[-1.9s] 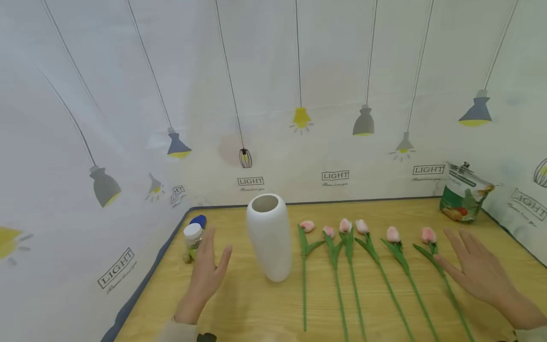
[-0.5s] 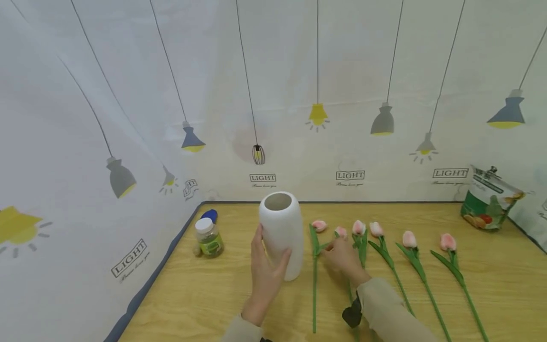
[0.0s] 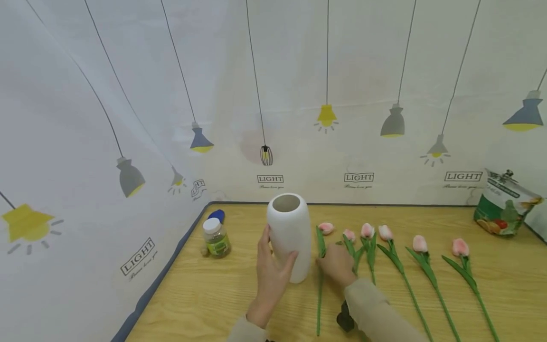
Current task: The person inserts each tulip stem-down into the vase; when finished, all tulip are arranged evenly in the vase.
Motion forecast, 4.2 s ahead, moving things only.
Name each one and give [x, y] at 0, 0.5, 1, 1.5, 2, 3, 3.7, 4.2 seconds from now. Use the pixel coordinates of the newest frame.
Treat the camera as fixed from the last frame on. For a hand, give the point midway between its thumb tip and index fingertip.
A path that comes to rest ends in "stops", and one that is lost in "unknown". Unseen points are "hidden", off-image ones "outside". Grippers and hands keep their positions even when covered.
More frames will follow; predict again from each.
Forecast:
pink tulip with green stem: [322, 256] [323, 255] [333, 239] [338, 227] [337, 209] [331, 147] [333, 139] [302, 172]
right hand: [321, 256] [323, 258] [331, 238] [335, 225] [334, 209] [327, 153] [327, 143] [300, 176]

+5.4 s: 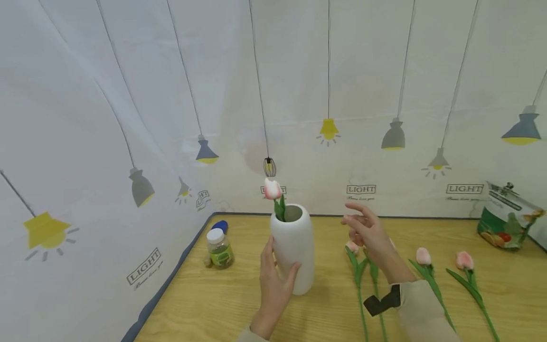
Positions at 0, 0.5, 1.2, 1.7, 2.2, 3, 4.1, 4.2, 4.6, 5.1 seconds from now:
pink tulip with green stem: [358, 279] [358, 279] [358, 279] [355, 277] [350, 276] [356, 239] [356, 154] [357, 146] [349, 146] [313, 181]
right hand: [342, 209] [362, 232] [358, 261] [353, 275] [346, 276] [351, 236] [351, 154] [353, 146] [345, 146] [311, 182]

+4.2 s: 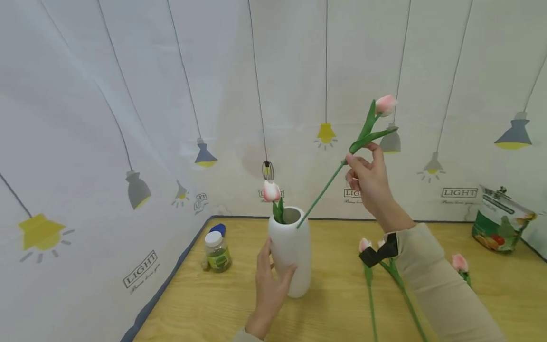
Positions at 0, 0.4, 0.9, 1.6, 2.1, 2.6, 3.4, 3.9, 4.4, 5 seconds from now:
pink tulip with green stem: [354, 150] [345, 151] [311, 184] [300, 202] [289, 202] stops
pink tulip with green stem: [368, 276] [368, 276] [368, 276] [368, 276] [368, 276] [368, 276] [369, 272] [370, 270] [367, 251] [355, 207]
right hand: [350, 150] [342, 151] [309, 186] [299, 211] [304, 208] [360, 212] [366, 265] [365, 268] [362, 246] [351, 202]

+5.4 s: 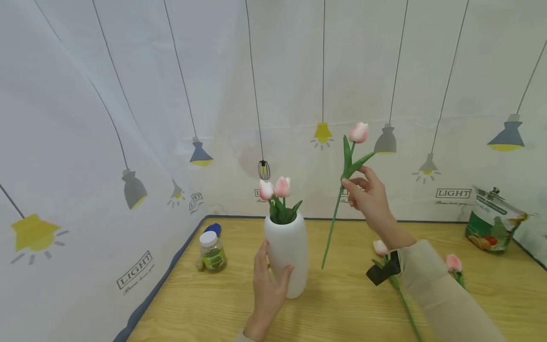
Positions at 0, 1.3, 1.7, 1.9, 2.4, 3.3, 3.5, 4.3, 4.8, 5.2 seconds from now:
pink tulip with green stem: [346, 175] [302, 188] [296, 202] [289, 203] [281, 205] stops
pale pink tulip with green stem: [394, 281] [394, 281] [394, 281] [394, 281] [394, 281] [394, 281] [391, 274] [390, 274] [378, 240] [363, 206]
right hand: [342, 174] [300, 187] [295, 201] [293, 204] [316, 206] [385, 265] [385, 273] [384, 272] [372, 237] [357, 206]

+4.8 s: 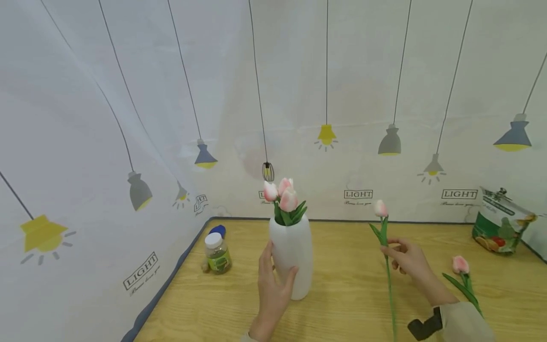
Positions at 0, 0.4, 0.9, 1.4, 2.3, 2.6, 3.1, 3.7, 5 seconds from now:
pale pink tulip with green stem: [384, 241] [369, 207] [349, 173] [359, 138] [336, 139] [313, 172] [301, 199] stops
right hand: [377, 239] [362, 208] [346, 175] [354, 142] [332, 143] [310, 175] [300, 202] [301, 207] [426, 267]

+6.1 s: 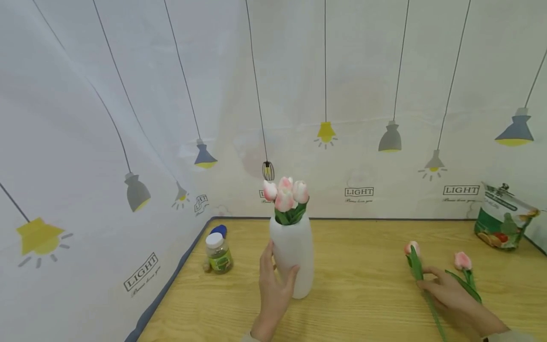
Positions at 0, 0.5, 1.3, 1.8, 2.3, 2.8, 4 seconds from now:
pink tulip with green stem: [419, 276] [396, 225] [340, 152] [349, 123] [315, 159] [302, 197] [296, 204]
right hand: [411, 268] [387, 219] [336, 154] [344, 127] [316, 159] [306, 192] [295, 214]

